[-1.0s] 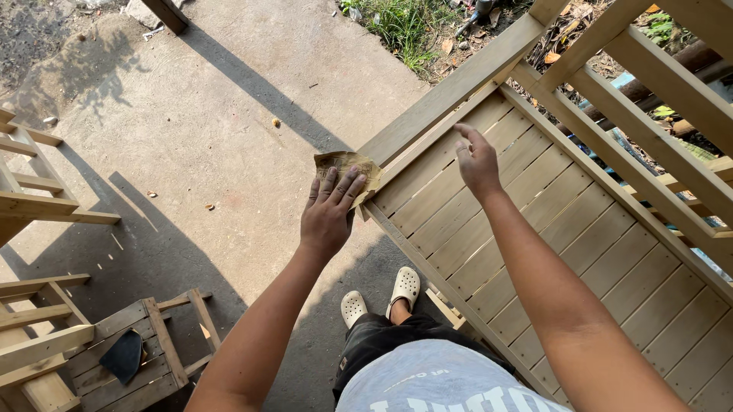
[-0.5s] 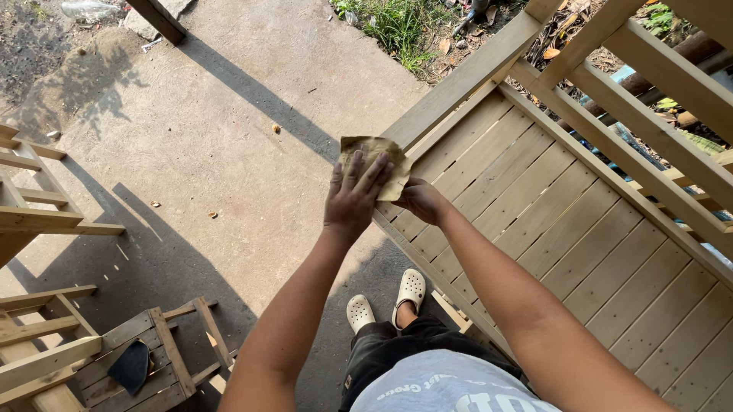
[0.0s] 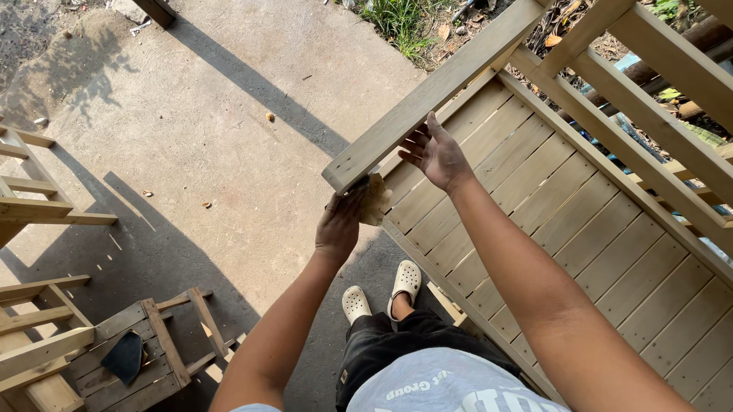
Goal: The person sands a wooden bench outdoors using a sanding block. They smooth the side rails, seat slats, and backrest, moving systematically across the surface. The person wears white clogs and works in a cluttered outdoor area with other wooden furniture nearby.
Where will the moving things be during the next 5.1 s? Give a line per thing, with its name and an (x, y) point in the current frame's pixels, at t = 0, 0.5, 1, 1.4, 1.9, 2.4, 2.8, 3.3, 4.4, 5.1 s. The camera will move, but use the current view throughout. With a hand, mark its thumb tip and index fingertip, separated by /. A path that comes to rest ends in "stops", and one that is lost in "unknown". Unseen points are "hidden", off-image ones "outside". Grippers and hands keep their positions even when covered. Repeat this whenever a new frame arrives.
tan and black sandpaper sheet: (369, 199) (372, 200) (367, 199) (366, 197) (372, 190) (260, 192) (423, 84) (425, 111) outside outside
left hand: (351, 213)/(359, 190) (354, 216)/(359, 195) (356, 212)/(363, 194) (355, 210)/(364, 192) (360, 207)/(363, 188) (272, 203)/(254, 183) (440, 100)/(444, 71) (421, 138)/(437, 107) outside outside
right hand: (431, 111)/(407, 122) (409, 125)/(396, 135) (408, 124)/(397, 137) (409, 123)/(396, 136) (407, 120)/(396, 134) (401, 117)/(393, 133) (451, 121)/(434, 135) (519, 62)/(519, 49) outside outside

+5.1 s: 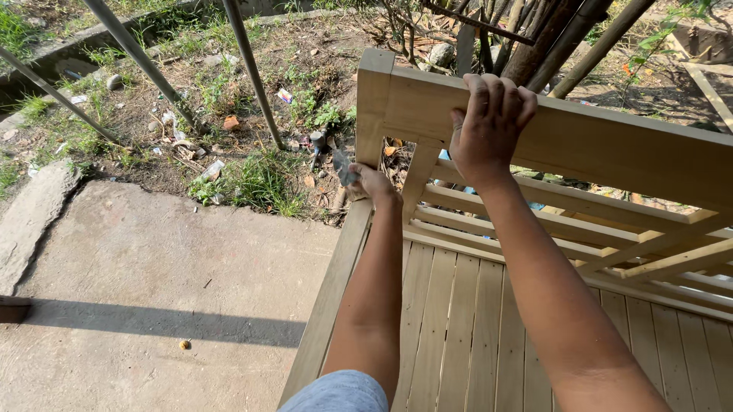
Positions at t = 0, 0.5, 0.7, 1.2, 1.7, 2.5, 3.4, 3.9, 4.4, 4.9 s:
tan and black sandpaper sheet: (346, 169) (349, 138) (356, 129) (360, 93) (371, 84) (360, 157) (536, 123) (567, 156) (484, 366) (484, 366)
left hand: (340, 154)/(345, 171) (353, 123)/(369, 124) (363, 113)/(379, 105) (378, 85)/(377, 86) (390, 94)/(370, 63) (368, 139)/(339, 135) (525, 132)/(540, 99) (556, 174)/(575, 140) (522, 294)/(507, 266) (542, 274)/(539, 232)
right hand: (454, 110)/(468, 81) (456, 110)/(467, 77) (456, 112)/(467, 76) (457, 109)/(466, 77) (464, 108)/(469, 76) (455, 111)/(467, 75) (568, 136)/(590, 99) (592, 181)/(603, 145) (535, 264)/(540, 229) (543, 266)/(572, 227)

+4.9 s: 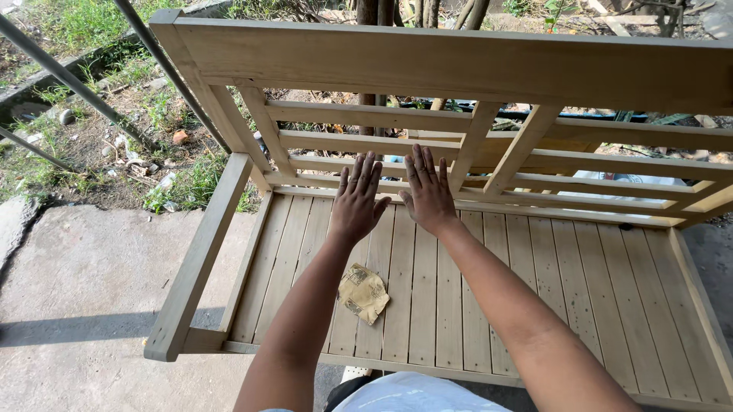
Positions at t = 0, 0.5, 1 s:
left hand: (393, 195)/(378, 157) (391, 214)/(382, 175) (389, 227)/(381, 189)
right hand: (396, 190)/(405, 149) (396, 212)/(406, 173) (395, 228)/(408, 187)

